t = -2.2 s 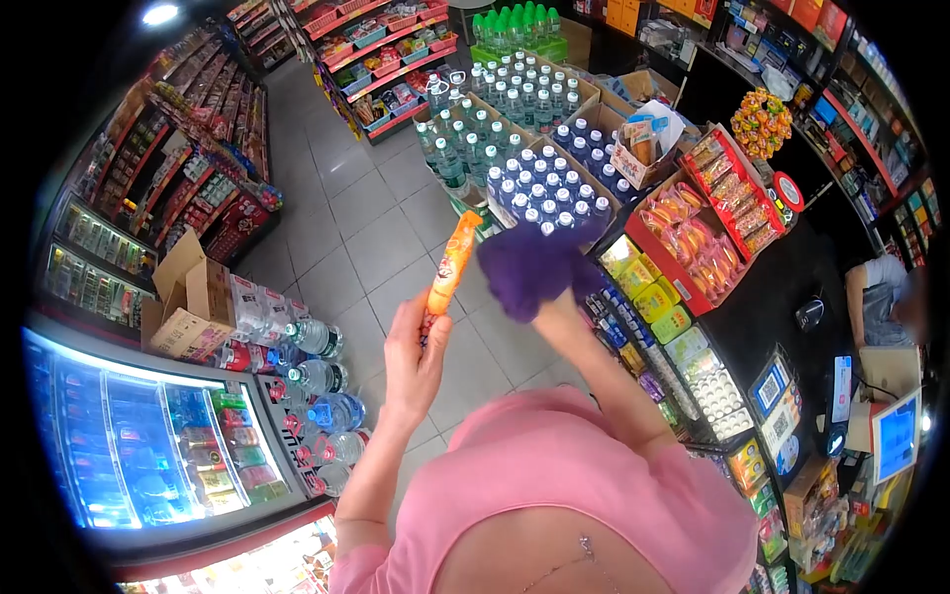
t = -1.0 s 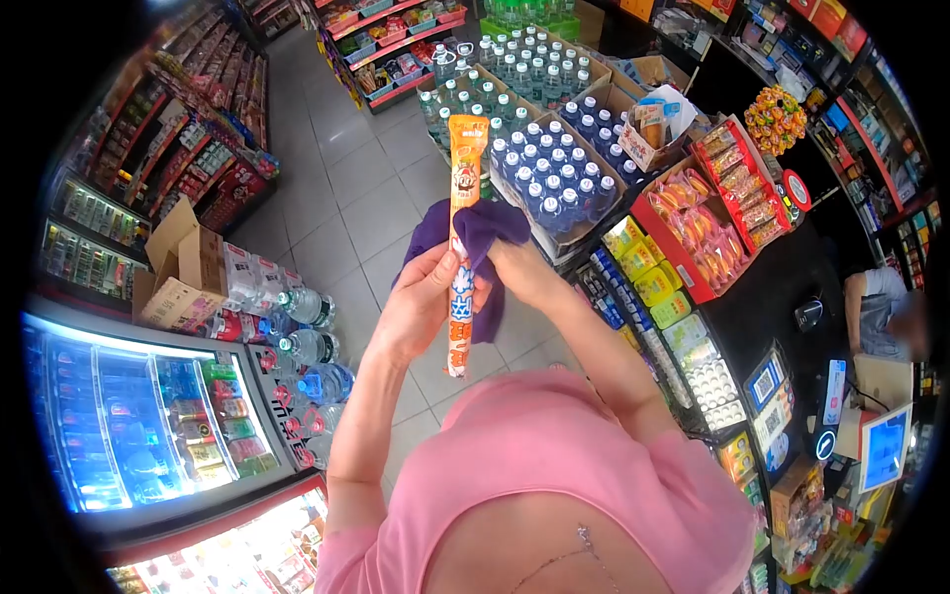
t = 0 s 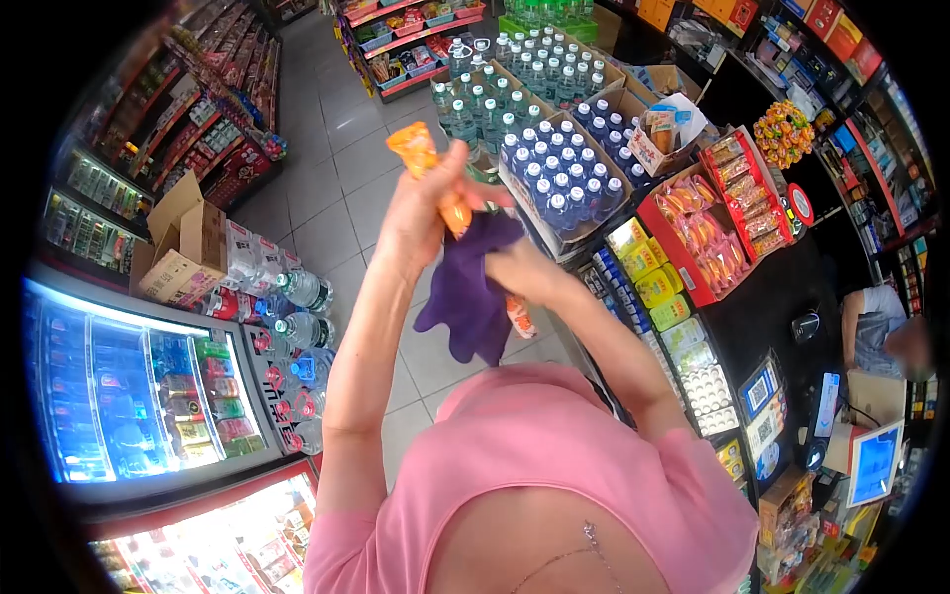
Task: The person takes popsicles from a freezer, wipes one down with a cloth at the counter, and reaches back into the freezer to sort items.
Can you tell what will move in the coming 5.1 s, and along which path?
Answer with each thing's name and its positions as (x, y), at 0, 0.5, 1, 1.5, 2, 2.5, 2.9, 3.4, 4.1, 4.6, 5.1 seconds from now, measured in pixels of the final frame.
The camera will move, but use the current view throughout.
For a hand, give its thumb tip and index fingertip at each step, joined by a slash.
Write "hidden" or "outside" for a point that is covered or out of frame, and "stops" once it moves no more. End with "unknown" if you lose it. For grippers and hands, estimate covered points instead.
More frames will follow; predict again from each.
orange tube popsicle: (462, 227) (400, 195) (450, 210) (465, 204) (433, 193) (433, 149) (430, 171) (397, 160) (418, 166) (429, 179) (447, 183)
purple cloth: (472, 290) (546, 299) (449, 273) (489, 230) (498, 330) (518, 269) (497, 298) (536, 275) (531, 248) (525, 297) (524, 289)
left hand: (451, 142)/(458, 177) (320, 92)/(322, 133) (448, 124)/(436, 158) (479, 134)/(470, 149) (404, 96)/(393, 130) (429, 102)/(452, 123) (415, 133)/(431, 169) (375, 119)/(406, 143) (439, 154)/(450, 171) (447, 165)/(452, 180) (469, 170)/(472, 181)
right hand: (464, 259)/(456, 242) (539, 270)/(522, 270) (458, 227)/(443, 231) (469, 236)/(471, 233) (486, 281)/(474, 285) (505, 255)/(499, 246) (500, 271)/(493, 265) (554, 255)/(537, 238) (480, 228)/(480, 221) (468, 286)/(475, 270) (470, 279)/(471, 264)

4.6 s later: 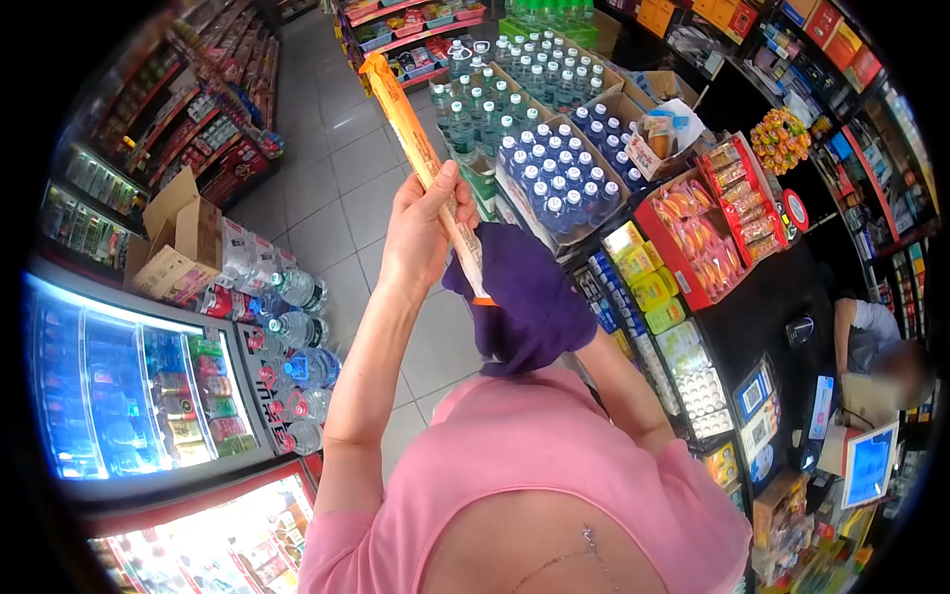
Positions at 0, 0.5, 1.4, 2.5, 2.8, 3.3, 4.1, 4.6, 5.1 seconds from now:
orange tube popsicle: (432, 177) (450, 181) (453, 186) (492, 200) (489, 207) (469, 224) (537, 242) (555, 268) (547, 273)
purple cloth: (525, 297) (525, 289) (522, 306) (521, 261) (536, 259) (523, 279) (596, 259) (664, 277) (658, 276)
left hand: (450, 164)/(454, 178) (472, 169)/(474, 180) (477, 156)/(471, 163) (490, 198)/(509, 189) (522, 238)/(521, 206) (441, 257)/(478, 206) (541, 251)/(527, 248) (568, 279)/(545, 278) (549, 285)/(536, 269)
right hand: (468, 285)/(475, 269) (471, 277)/(471, 263) (485, 276)/(490, 276) (475, 236)/(481, 233) (512, 209)/(501, 235) (494, 245)/(486, 256) (578, 235)/(586, 228) (653, 225)/(641, 223) (621, 264)/(625, 254)

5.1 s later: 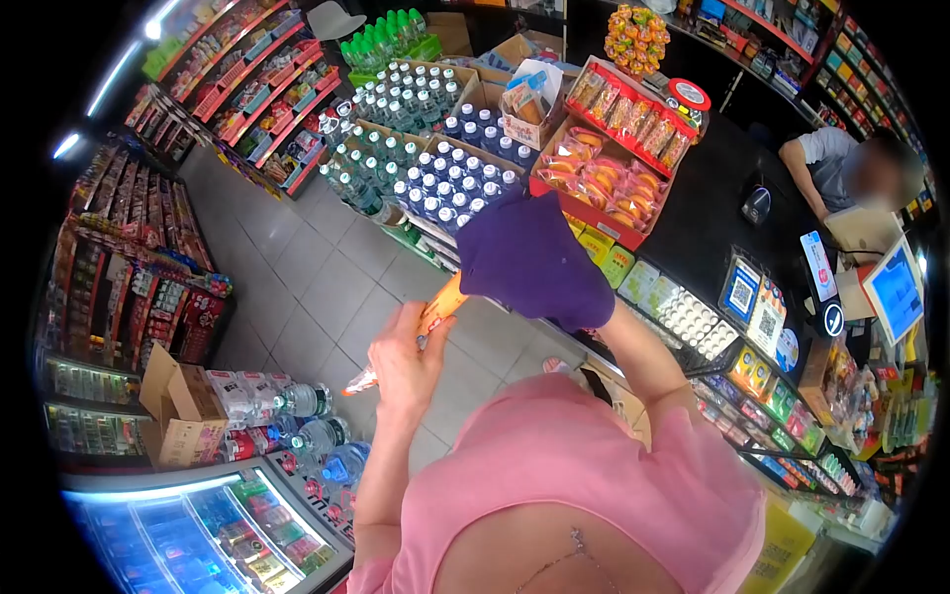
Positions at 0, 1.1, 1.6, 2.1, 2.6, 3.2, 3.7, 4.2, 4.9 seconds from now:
orange tube popsicle: (430, 318) (416, 306) (428, 331) (411, 323) (462, 280) (469, 303) (463, 277) (395, 333) outside
purple cloth: (531, 264) (537, 268) (492, 293) (758, 213) (749, 157) (708, 201) (719, 89) hidden hidden
left hand: (446, 322)/(426, 316) (435, 313)/(415, 304) (442, 329)/(442, 309) (428, 336)/(418, 332) (477, 289)/(467, 291) (484, 309)/(474, 312) (463, 275)/(469, 285) (363, 333)/(378, 316) outside
right hand: (489, 275)/(487, 264) (483, 259)/(484, 253) (464, 312)/(463, 285) (722, 175)/(723, 161) (748, 164)/(749, 153) (709, 191)/(708, 170) (716, 92)/(713, 97) (731, 71)/(730, 56) outside

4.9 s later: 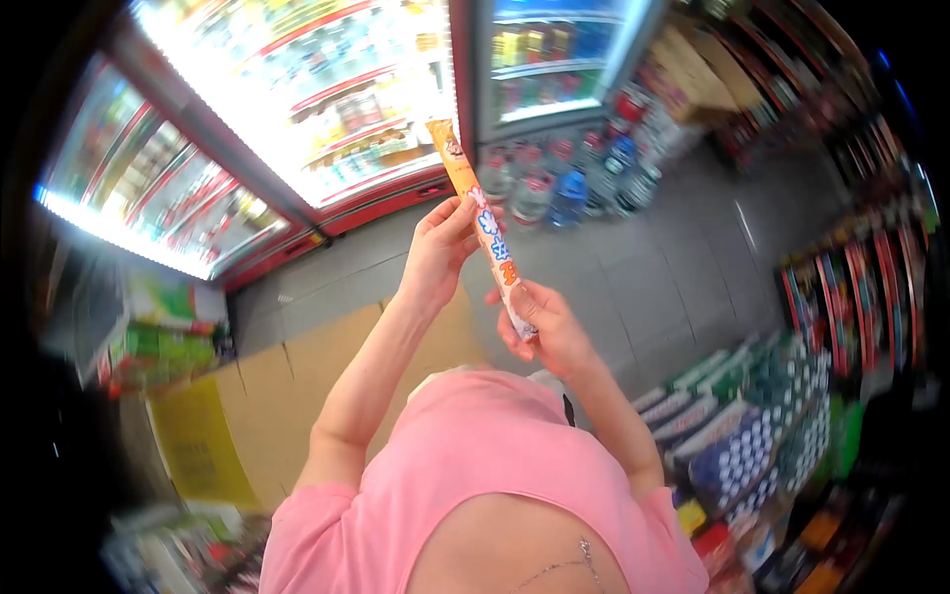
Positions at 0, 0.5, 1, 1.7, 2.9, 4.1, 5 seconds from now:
orange tube popsicle: (487, 226) (261, 273) (208, 402) (212, 543) (181, 531) (183, 537) (207, 553)
left hand: (468, 197)/(484, 199) (249, 269)/(258, 261) (196, 405)/(199, 397) (215, 560)/(216, 556) (174, 534)/(177, 537) (187, 581)/(186, 574) outside
right hand: (520, 286)/(490, 302) (314, 259)/(313, 271) (245, 358)/(248, 364) (192, 481)/(199, 484) (168, 485)/(171, 490) (174, 488)/(180, 494) (193, 502)/(197, 508)

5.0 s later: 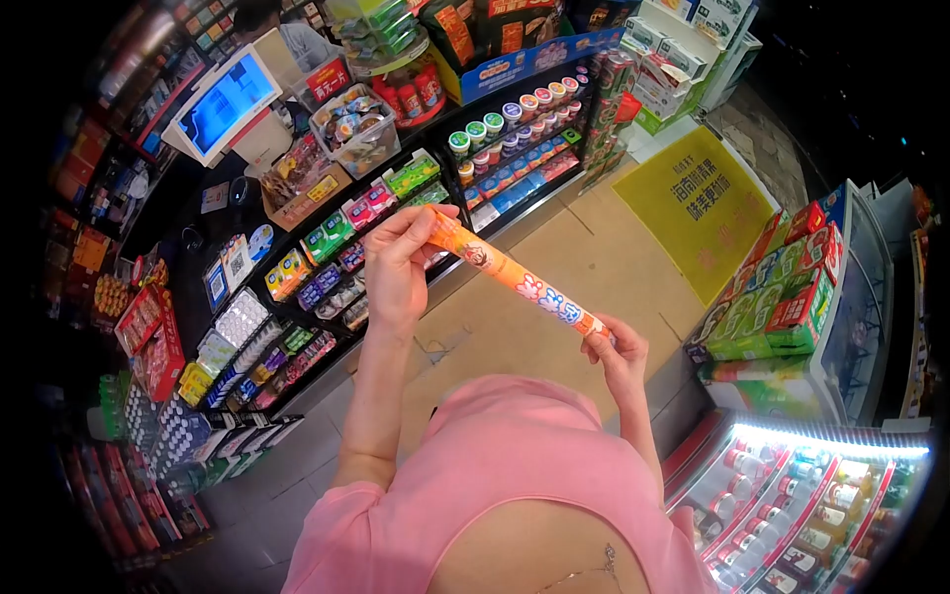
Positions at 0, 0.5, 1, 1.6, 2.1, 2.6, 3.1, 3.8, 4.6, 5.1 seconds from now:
orange tube popsicle: (520, 281) (493, 269) (492, 256) (589, 232) (723, 226) (761, 213) (793, 176) (841, 205) (858, 255) (845, 416)
sliding glass freezer lid: (864, 324) (864, 324) (864, 324) (864, 324) (864, 324) (864, 324) (864, 324) (864, 324) (864, 324) (856, 348)
left hand: (422, 210)/(443, 207) (386, 200)/(427, 198) (387, 186)/(426, 181) (511, 154)/(540, 154) (705, 162)/(705, 154) (750, 152)/(745, 154) (787, 135)/(786, 140) (844, 193)/(843, 214) (865, 248)/(858, 257) (843, 267)/(841, 267)
right hand: (589, 334)/(586, 319) (565, 329)/(559, 319) (560, 320)/(552, 314) (635, 298)/(626, 293) (741, 286)/(723, 298) (785, 258)/(756, 258) (801, 210)/(793, 209) (843, 230)/(839, 229) (853, 250)/(851, 259) (838, 398)/(832, 402)

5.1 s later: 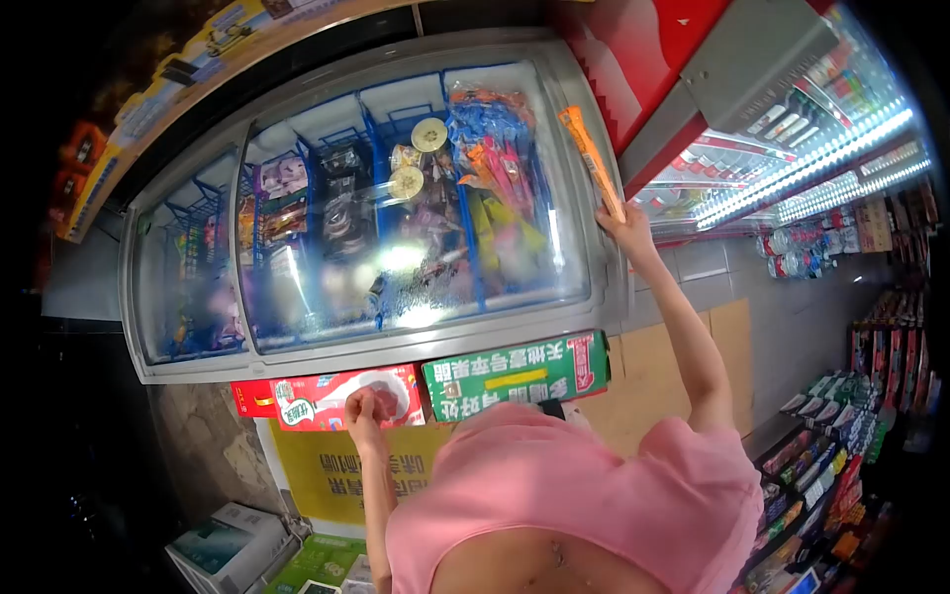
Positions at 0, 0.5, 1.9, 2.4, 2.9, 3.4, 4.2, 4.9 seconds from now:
orange tube popsicle: (594, 163) (556, 184) (479, 191) (479, 193) (474, 191) (545, 185) (527, 159) (526, 168)
sliding glass freezer lid: (416, 211) (410, 182) (349, 203) stops
right hand: (599, 215)/(604, 217) (567, 216)/(571, 212) (473, 191)/(478, 185) (476, 194)/(480, 177) (473, 191)/(476, 179) (533, 171)/(543, 156) (527, 164)/(533, 157) (526, 232)/(530, 224)

